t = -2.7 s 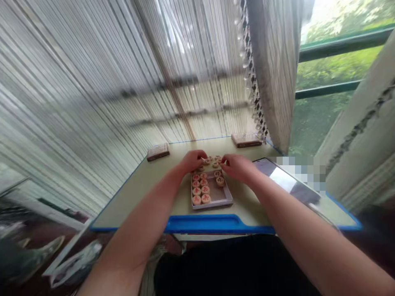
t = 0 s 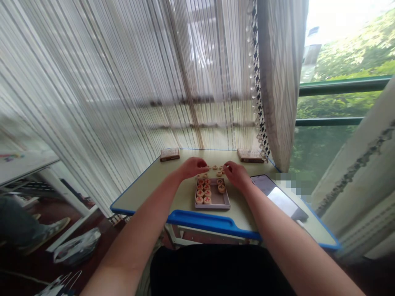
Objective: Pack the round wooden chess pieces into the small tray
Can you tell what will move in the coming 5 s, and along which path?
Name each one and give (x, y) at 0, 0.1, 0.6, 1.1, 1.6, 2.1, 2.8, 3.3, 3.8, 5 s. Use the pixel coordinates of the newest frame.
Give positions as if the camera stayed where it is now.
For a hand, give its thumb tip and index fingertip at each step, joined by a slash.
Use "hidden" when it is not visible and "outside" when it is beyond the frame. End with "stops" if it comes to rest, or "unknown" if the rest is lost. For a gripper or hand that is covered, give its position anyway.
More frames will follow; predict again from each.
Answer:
round wooden chess piece: (208, 168) (207, 169) (201, 176) (210, 184) (222, 197) (222, 199) (220, 199) (221, 198) (222, 197) (224, 196)
left hand: (210, 170)/(207, 168) (209, 171)/(206, 168) (203, 180)/(201, 175) (210, 190)/(211, 182) (194, 177)/(194, 171) (190, 172)/(194, 176) (193, 175)/(195, 180) (194, 180)/(199, 182) (194, 180)/(198, 182) (193, 179)/(197, 179)
right hand: (225, 167)/(224, 168) (225, 166)/(223, 167) (223, 170)/(222, 167) (214, 188)/(212, 185) (226, 201)/(225, 198) (225, 202)/(224, 201) (221, 205)/(220, 208) (221, 205)/(220, 206) (221, 202)/(222, 204) (227, 190)/(222, 187)

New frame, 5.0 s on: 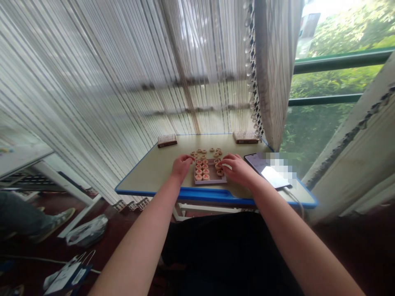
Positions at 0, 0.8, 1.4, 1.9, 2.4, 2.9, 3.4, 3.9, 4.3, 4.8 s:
round wooden chess piece: hidden hidden hidden hidden hidden (221, 154) (221, 156) (222, 149) (223, 165) (219, 170)
left hand: (191, 160)/(195, 160) (191, 154)/(195, 149) (202, 151)/(204, 149) (190, 149)/(196, 145) (195, 156)/(198, 152) (197, 156)/(200, 152) (189, 148)/(194, 144) (199, 148)/(203, 147) (203, 150)/(206, 149) (201, 150)/(202, 149)
right hand: (223, 167)/(218, 165) (229, 158)/(225, 156) (231, 159)/(229, 151) (233, 160)/(228, 150) (227, 154)/(225, 148) (221, 153)/(221, 154) (222, 156)/(221, 156) (223, 153)/(223, 149) (224, 171)/(224, 165) (224, 174)/(221, 167)

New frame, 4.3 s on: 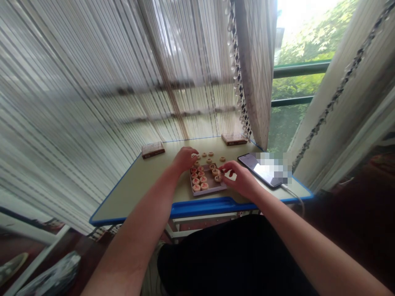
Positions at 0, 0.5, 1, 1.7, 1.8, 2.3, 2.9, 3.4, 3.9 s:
round wooden chess piece: hidden hidden hidden hidden hidden hidden (196, 162) (196, 162) (214, 157)
left hand: (196, 156)/(199, 155) (194, 157)/(195, 156) (194, 156)/(196, 155) (189, 156)/(191, 154) (189, 155)/(191, 154) (188, 155)/(189, 154) (192, 157)/(196, 156) (200, 163)/(199, 163) (213, 159)/(211, 157)
right hand: (223, 177)/(223, 170) (223, 180)/(220, 173) (221, 180)/(215, 175) (221, 180)/(216, 180) (222, 180)/(218, 180) (218, 178)/(219, 179) (219, 178)/(220, 175) (221, 175)/(219, 171) (222, 170)/(218, 160)

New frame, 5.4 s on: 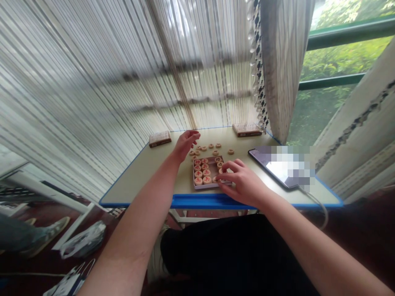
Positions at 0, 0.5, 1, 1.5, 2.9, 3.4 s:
round wooden chess piece: (218, 178) (222, 180) (223, 172) (223, 172) (223, 172) hidden
round wooden chess piece: hidden hidden (203, 148) (208, 147) (226, 159) (226, 176)
left hand: (199, 135)/(199, 134) (200, 135)/(200, 138) (201, 148)/(202, 145) (212, 147)/(214, 149) (226, 160)/(227, 157) (198, 136)/(194, 131)
right hand: (221, 184)/(216, 181) (226, 185)/(220, 184) (228, 183)/(225, 184) (227, 175)/(224, 168) (229, 165)/(227, 157) (227, 179)/(226, 173)

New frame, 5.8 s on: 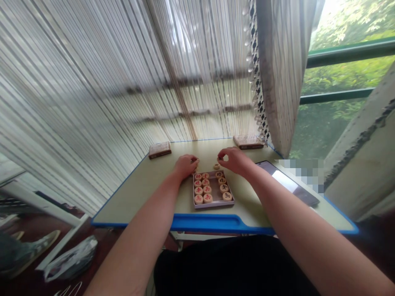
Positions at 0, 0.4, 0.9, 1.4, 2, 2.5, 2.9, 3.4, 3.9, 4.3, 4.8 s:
round wooden chess piece: (220, 160) (215, 176) stops
round wooden chess piece: hidden hidden hidden hidden hidden hidden hidden (195, 162) (195, 161) (203, 158) (208, 160)
left hand: (198, 161)/(197, 161) (198, 161)/(197, 161) (198, 161)/(197, 160) (198, 161)/(197, 160) (198, 161)/(197, 160) (199, 161)/(198, 161) (195, 162)/(196, 158) (189, 160)/(193, 153) (198, 162)/(197, 158) (204, 158)/(202, 154) (200, 153)/(200, 151)
right hand: (219, 161)/(218, 160) (214, 180)/(213, 178) (214, 180)/(214, 180) (213, 179)/(213, 179) (212, 178)/(213, 177) (230, 164)/(224, 161) (231, 165)/(228, 162) (225, 162)/(222, 159) (223, 161)/(221, 158) (212, 163)/(208, 154) (210, 164)/(210, 160)

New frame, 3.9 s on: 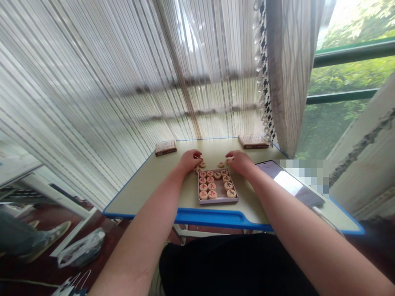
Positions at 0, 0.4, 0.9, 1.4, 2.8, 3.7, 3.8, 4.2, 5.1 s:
round wooden chess piece: (200, 160) (208, 156) (213, 158) (217, 171) (218, 172) stops
round wooden chess piece: hidden hidden hidden hidden hidden hidden (197, 163) (198, 162) (201, 155)
left hand: (203, 160)/(202, 156) (210, 157)/(207, 153) (206, 151)/(205, 150) (202, 154)/(200, 154) (203, 157)/(202, 157) (196, 162)/(196, 161) (198, 162)/(198, 162) (200, 162)/(200, 159) (203, 159)/(201, 149)
right hand: (228, 160)/(226, 157) (217, 161)/(213, 152) (215, 162)/(215, 158) (217, 175)/(218, 169) (219, 178)/(213, 170) (234, 158)/(230, 153) (235, 160)/(231, 154) (229, 161)/(224, 161) (222, 159)/(217, 158)

